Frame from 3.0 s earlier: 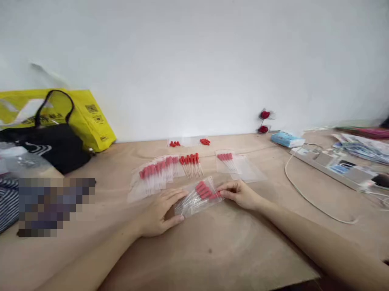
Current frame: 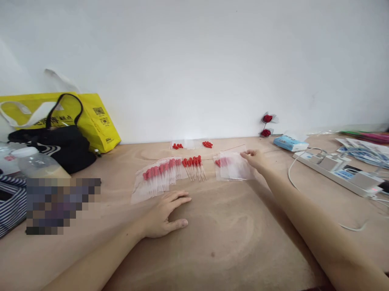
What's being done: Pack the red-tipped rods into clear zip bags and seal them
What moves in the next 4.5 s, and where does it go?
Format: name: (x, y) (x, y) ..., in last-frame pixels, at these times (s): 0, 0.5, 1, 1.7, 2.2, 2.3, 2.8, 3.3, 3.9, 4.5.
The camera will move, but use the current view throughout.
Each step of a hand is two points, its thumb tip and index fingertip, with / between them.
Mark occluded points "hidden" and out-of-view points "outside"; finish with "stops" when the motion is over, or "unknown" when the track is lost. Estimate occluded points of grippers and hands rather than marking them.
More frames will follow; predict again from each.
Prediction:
clear zip bag: (236, 164) (191, 199) (191, 205) (193, 206) (196, 204) stops
clear zip bag: hidden (233, 171) (234, 169) (241, 172) stops
red-tipped rod: (202, 166) (202, 166) (202, 166) (203, 162) (220, 176) (222, 181) (212, 187) (199, 207) stops
left hand: (186, 222)/(192, 200) (181, 194)/(182, 180) (183, 206)/(186, 190) (188, 215)/(193, 204) (188, 222)/(194, 202) (188, 222)/(194, 202) (190, 221)/(195, 198) (190, 220)/(194, 196) (183, 222)/(190, 199) (184, 226)/(191, 202)
right hand: (240, 154)/(244, 157) (197, 189)/(203, 188) (221, 176)/(221, 173) (202, 165)/(201, 164) (219, 172)/(224, 160) (222, 175)/(227, 166) (217, 178)/(220, 179) (208, 203)/(204, 204) (205, 171)/(207, 173) (202, 166)/(204, 161)

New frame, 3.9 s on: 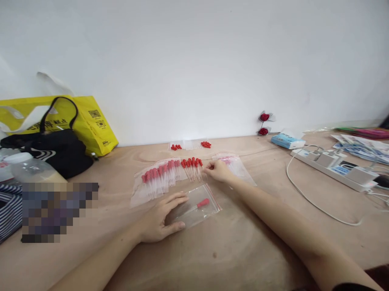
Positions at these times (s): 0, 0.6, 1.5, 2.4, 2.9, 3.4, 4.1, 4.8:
red-tipped rod: hidden (205, 164) (208, 194) (200, 203) stops
red-tipped rod: hidden (201, 163) (212, 166) (212, 166) (209, 164) (228, 177) (206, 197) (197, 197)
right hand: (205, 171)/(207, 173) (201, 167)/(203, 161) (213, 192)/(214, 187) (215, 168)/(212, 167) (209, 162)/(208, 154) (230, 171)/(234, 165) (214, 190)/(215, 188) (208, 171)/(211, 172)

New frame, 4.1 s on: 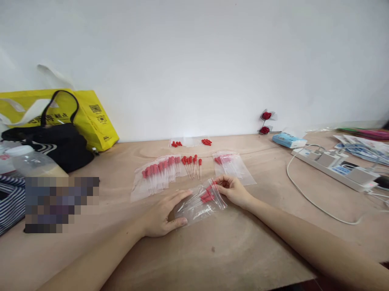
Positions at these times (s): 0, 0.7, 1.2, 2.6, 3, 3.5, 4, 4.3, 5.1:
red-tipped rod: (205, 193) (196, 193) (196, 193) (196, 193) (196, 193) (196, 193) (196, 193) (196, 193) hidden
red-tipped rod: (200, 167) (200, 167) (197, 161) (216, 190) (204, 196) (198, 195) (198, 195) (198, 195) hidden
red-tipped rod: hidden hidden hidden (200, 167) (200, 167) (200, 167) (206, 163) (232, 172) (237, 175)
right hand: (213, 187)/(214, 185) (208, 168)/(210, 170) (196, 159)/(200, 161) (222, 186)/(226, 183) (216, 194)/(215, 196) (209, 169)/(209, 169) (207, 158)/(206, 154) (235, 163)/(235, 156) (240, 169)/(243, 165)

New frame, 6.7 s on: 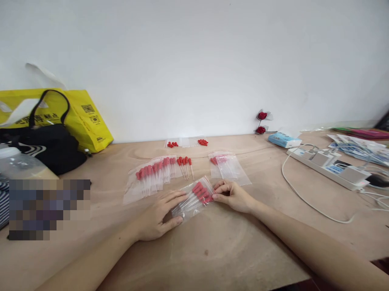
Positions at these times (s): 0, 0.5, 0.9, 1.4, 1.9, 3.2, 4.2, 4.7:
clear zip bag: (193, 200) (204, 189) (222, 163) (213, 166) stops
clear zip bag: (235, 170) (235, 170) (235, 170) (240, 169) (196, 192) (187, 208) (189, 208) (193, 205)
red-tipped rod: hidden hidden hidden hidden hidden (189, 163) (213, 183) (207, 189)
left hand: (181, 218)/(190, 198) (182, 222)/(191, 201) (181, 223)/(189, 203) (182, 223)/(190, 203) (172, 192)/(173, 176) (184, 225)/(186, 201) (186, 226)/(191, 198) (193, 218)/(194, 195)
right hand: (212, 197)/(213, 199) (223, 173)/(224, 178) (225, 148)/(226, 146) (240, 160)/(243, 157) (200, 175)/(205, 176) (187, 167)/(188, 164) (213, 177)/(219, 170) (210, 185)/(214, 183)

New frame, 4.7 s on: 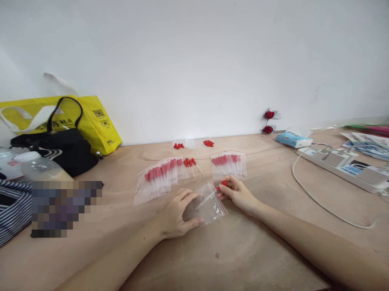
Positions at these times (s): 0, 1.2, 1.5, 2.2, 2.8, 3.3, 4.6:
red-tipped rod: (215, 190) (202, 206) stops
red-tipped rod: (197, 166) (195, 164) (203, 167) (230, 180) (207, 197) (202, 202) (202, 202)
red-tipped rod: hidden hidden (192, 168) (192, 168) (192, 168) (192, 168) (209, 168)
red-tipped rod: hidden hidden (190, 167) (190, 167) (190, 167) (190, 167) (206, 167)
red-tipped rod: hidden hidden (188, 168) (188, 168) (188, 168) (188, 168) (202, 168)
left hand: (202, 220)/(202, 196) (184, 228)/(190, 202) (186, 227)/(191, 204) (188, 226)/(194, 200) (189, 224)/(194, 197) (189, 225)/(195, 197) (189, 225)/(196, 203)
right hand: (218, 186)/(221, 184) (197, 168)/(199, 161) unknown

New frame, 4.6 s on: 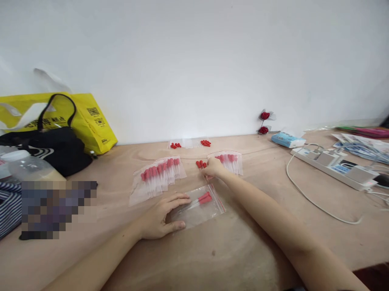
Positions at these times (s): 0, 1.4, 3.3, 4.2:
red-tipped rod: (205, 168) (224, 188) (199, 201) (199, 201)
red-tipped rod: (202, 167) (204, 169) hidden (222, 191)
right hand: (204, 175)/(204, 172) (228, 181)/(230, 179) unknown

